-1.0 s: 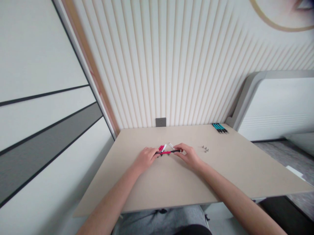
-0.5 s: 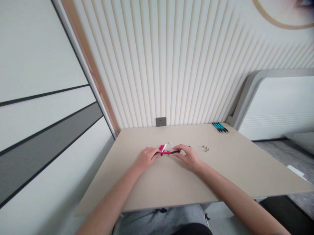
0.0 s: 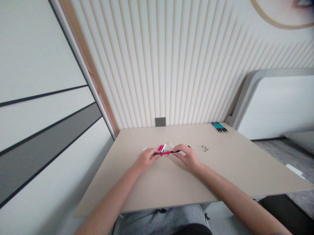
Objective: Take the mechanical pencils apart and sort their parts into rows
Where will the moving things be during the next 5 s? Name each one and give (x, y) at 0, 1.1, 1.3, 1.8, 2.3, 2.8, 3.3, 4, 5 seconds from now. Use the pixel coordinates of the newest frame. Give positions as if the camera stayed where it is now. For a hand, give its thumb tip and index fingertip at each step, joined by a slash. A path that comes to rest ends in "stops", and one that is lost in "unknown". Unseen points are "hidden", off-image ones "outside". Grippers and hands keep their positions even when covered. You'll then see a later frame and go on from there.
small silver cone tip: hidden hidden hidden hidden hidden hidden (182, 144) (178, 148) (177, 149)
right hand: (173, 154)/(173, 152) (174, 153)/(173, 152) (174, 152)/(174, 152) (175, 152)/(174, 151) (182, 144)/(180, 144) (202, 145)/(204, 146) (184, 144)/(183, 144) (178, 149)/(177, 149) (178, 149)/(176, 150)

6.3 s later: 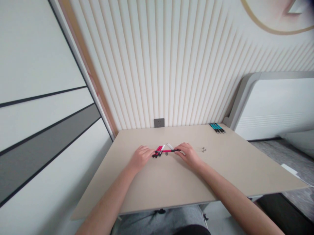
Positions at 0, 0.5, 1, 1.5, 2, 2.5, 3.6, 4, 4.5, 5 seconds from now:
red mechanical pencil with black grip: (166, 151) (167, 152) (169, 147) (170, 146) (170, 146) (169, 146) (166, 149) (197, 126) (210, 127) (211, 127)
left hand: (154, 153)/(155, 153) (155, 155)/(157, 154) (156, 153)/(158, 145) (156, 154)/(159, 143) (156, 153)/(159, 143) (157, 152)/(157, 142) (155, 151)/(157, 147) (155, 151)/(157, 150) stops
right hand: (175, 152)/(173, 150) (176, 152)/(174, 151) (177, 149)/(175, 148) (177, 148)/(175, 147) (177, 147)/(175, 146) (177, 148)/(175, 147) (175, 153)/(171, 151) (204, 131)/(204, 131) (214, 132)/(216, 132) (216, 133)/(216, 132)

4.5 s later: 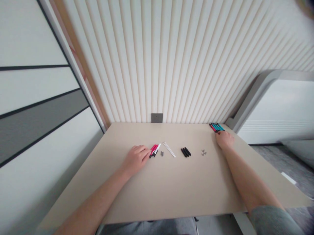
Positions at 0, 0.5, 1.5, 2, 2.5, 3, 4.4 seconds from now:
red pencil barrel with clip: (152, 149) (152, 149) (152, 149) (149, 151) (152, 150) (161, 157) (170, 150)
left hand: (149, 153)/(152, 154) (149, 152)/(150, 153) (144, 156)/(147, 153) (146, 159)/(149, 156) (144, 153)/(149, 152) (151, 158)/(156, 156) (138, 151)/(141, 151)
right hand: (216, 134)/(217, 134) (218, 135)/(218, 134) (175, 147)/(171, 146) (170, 155)/(168, 156) (169, 156)/(168, 157) (166, 162)/(161, 157) (171, 152)/(169, 152)

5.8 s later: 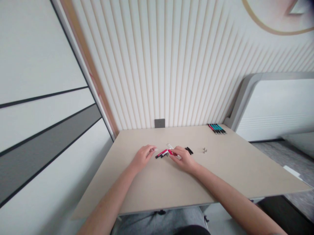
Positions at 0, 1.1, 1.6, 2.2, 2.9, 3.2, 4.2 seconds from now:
red pencil barrel with clip: (173, 153) (168, 153) (157, 146) (158, 148) (160, 152) stops
left hand: (154, 152)/(156, 150) (162, 161)/(164, 155) (151, 149)/(152, 149) (152, 151)/(153, 150) (153, 153)/(155, 153) (154, 154)/(156, 153) (155, 155)/(157, 154)
right hand: (171, 156)/(168, 155) (170, 154)/(169, 152) (177, 152)/(176, 152) (179, 151)/(180, 155) (177, 153)/(178, 155) (178, 152)/(178, 154) (173, 151)/(174, 151)

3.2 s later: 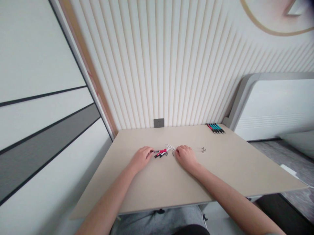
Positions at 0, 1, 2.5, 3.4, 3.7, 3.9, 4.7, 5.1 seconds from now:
right hand: (177, 151)/(178, 153) (173, 150)/(174, 150) (173, 149)/(171, 147) (172, 152)/(169, 151) (171, 151)/(169, 147) (174, 149)/(172, 150) (173, 152)/(173, 154) (173, 151)/(173, 154)

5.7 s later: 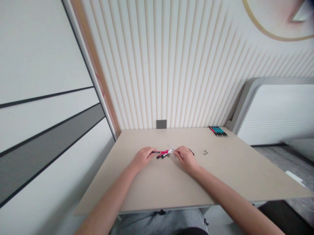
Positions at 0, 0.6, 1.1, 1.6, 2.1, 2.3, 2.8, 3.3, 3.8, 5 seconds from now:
thin white inner lead tube: (171, 152) (168, 145) (168, 146) (171, 149) (171, 152) (171, 154) (169, 151) (168, 148) (167, 149) hidden
black pencil grip: hidden hidden hidden hidden hidden hidden hidden (187, 153) (187, 152) (175, 154)
right hand: (174, 153)/(174, 156) (176, 152)/(174, 150) (176, 153)/(175, 155) (177, 150)/(174, 150) (175, 153)/(173, 153) (175, 154)/(172, 149) (181, 147)/(177, 145) (187, 150)/(187, 152) (185, 152)/(185, 153) (174, 156)/(173, 156)

